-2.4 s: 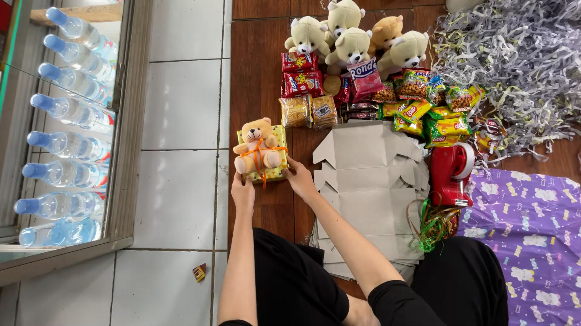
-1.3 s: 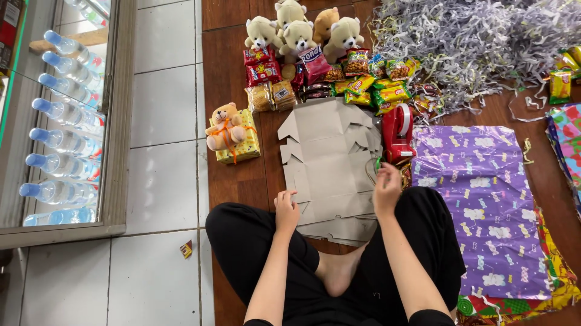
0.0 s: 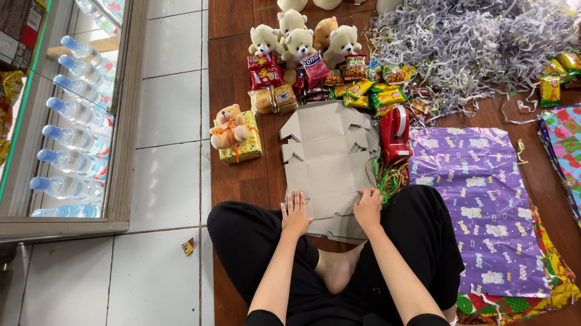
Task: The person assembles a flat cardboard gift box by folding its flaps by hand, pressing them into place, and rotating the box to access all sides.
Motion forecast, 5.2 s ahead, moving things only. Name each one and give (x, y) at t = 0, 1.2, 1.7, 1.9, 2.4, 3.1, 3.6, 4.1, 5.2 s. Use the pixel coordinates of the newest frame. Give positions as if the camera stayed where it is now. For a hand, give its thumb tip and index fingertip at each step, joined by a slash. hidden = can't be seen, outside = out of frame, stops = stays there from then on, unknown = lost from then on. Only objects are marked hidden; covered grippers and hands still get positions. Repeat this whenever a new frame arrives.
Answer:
left hand: (312, 218)/(301, 194) (295, 208)/(284, 193) (295, 211)/(282, 194) (292, 208)/(279, 191) (306, 210)/(306, 200) (331, 234)/(339, 212) (339, 231)/(346, 214) (344, 220)/(347, 207) (342, 223)/(350, 208)
right hand: (359, 204)/(362, 196) (361, 201)/(371, 190) (361, 201)/(367, 187) (360, 198)/(365, 189) (354, 198)/(357, 190) (343, 203)/(341, 192) (365, 180)/(369, 167) (409, 170)/(415, 153) (381, 184)/(395, 175)

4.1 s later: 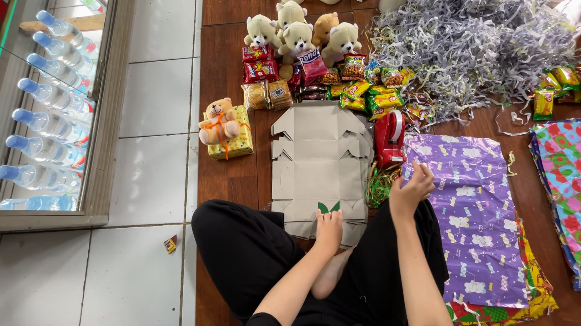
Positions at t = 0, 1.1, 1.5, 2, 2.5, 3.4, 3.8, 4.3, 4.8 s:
left hand: (336, 225)/(339, 212) (333, 230)/(342, 214) (334, 230)/(342, 215) (336, 227)/(343, 215) (336, 226)/(344, 214) (331, 231)/(338, 217) (321, 245)/(330, 227) (295, 215)/(294, 199) (286, 219)/(272, 205)
right hand: (404, 180)/(412, 163) (375, 192)/(389, 183) (356, 199)/(351, 188) (351, 203)/(358, 187) (354, 196)/(366, 182) (334, 199)/(329, 187) (317, 207)/(328, 185) (308, 209)/(326, 186) (313, 205)/(326, 186)

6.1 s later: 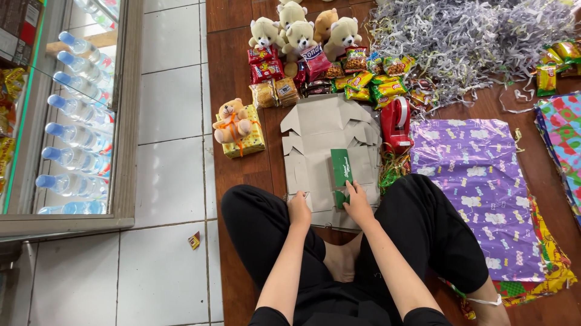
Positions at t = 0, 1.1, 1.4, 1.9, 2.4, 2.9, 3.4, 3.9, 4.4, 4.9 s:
left hand: (304, 205)/(304, 197) (317, 219)/(320, 193) (303, 203)/(305, 189) (299, 201)/(292, 183) (325, 205)/(316, 185) (319, 202)/(310, 181) (313, 191)/(303, 170) (310, 191)/(313, 189) (315, 209)/(318, 205) (342, 198)/(316, 181)
right hand: (344, 203)/(348, 182) (323, 207)/(342, 180) (325, 208)/(341, 182) (325, 207)/(342, 181) (325, 208)/(341, 182) (352, 194)/(354, 179) (348, 194)/(351, 171) (354, 183)/(350, 177) (344, 203)/(348, 196) (343, 198)/(349, 193)

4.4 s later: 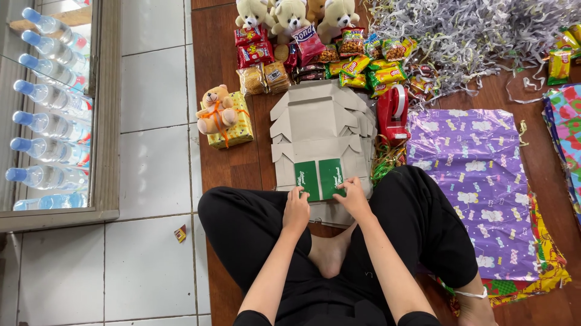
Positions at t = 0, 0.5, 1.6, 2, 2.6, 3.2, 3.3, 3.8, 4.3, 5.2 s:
left hand: (304, 203)/(307, 199) (332, 192)/(306, 174) stops
right hand: (335, 197)/(339, 190) (334, 192)/(340, 187) (336, 162)/(348, 157) (334, 170)/(341, 143) (332, 169)/(341, 139) (336, 170)/(340, 140) stops

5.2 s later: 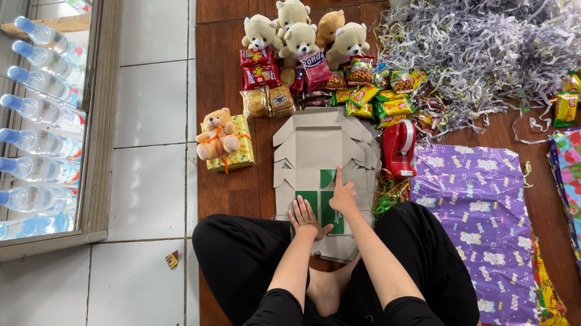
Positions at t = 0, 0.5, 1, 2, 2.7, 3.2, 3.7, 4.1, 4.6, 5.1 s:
right hand: (338, 202)/(341, 169) (338, 201)/(342, 169) (337, 201)/(342, 169) (332, 198)/(344, 173) (332, 201)/(342, 187) (334, 209)/(344, 198) (320, 213)/(328, 181) (308, 202)/(327, 181) (304, 200)/(325, 181) (301, 215)/(325, 181)

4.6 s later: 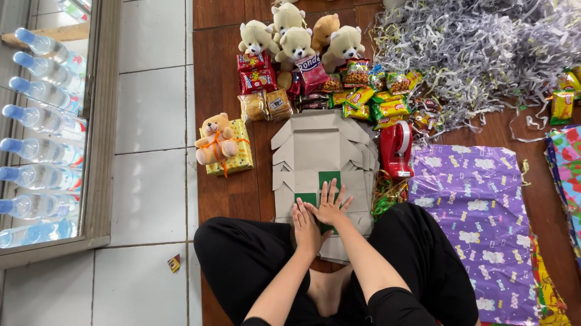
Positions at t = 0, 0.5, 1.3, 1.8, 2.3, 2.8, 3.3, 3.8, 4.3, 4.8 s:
left hand: (333, 234)/(306, 206) (283, 204)/(280, 184) (317, 204)/(300, 182) (321, 203)/(300, 182) stops
right hand: (306, 202)/(326, 183) (303, 217)/(326, 182) (309, 217)/(327, 183) (312, 217)/(327, 182) (314, 214)/(328, 183) (317, 211)/(327, 183) (315, 214)/(328, 182) (311, 217)/(327, 182) (319, 210)/(329, 184) (358, 173)/(353, 159)

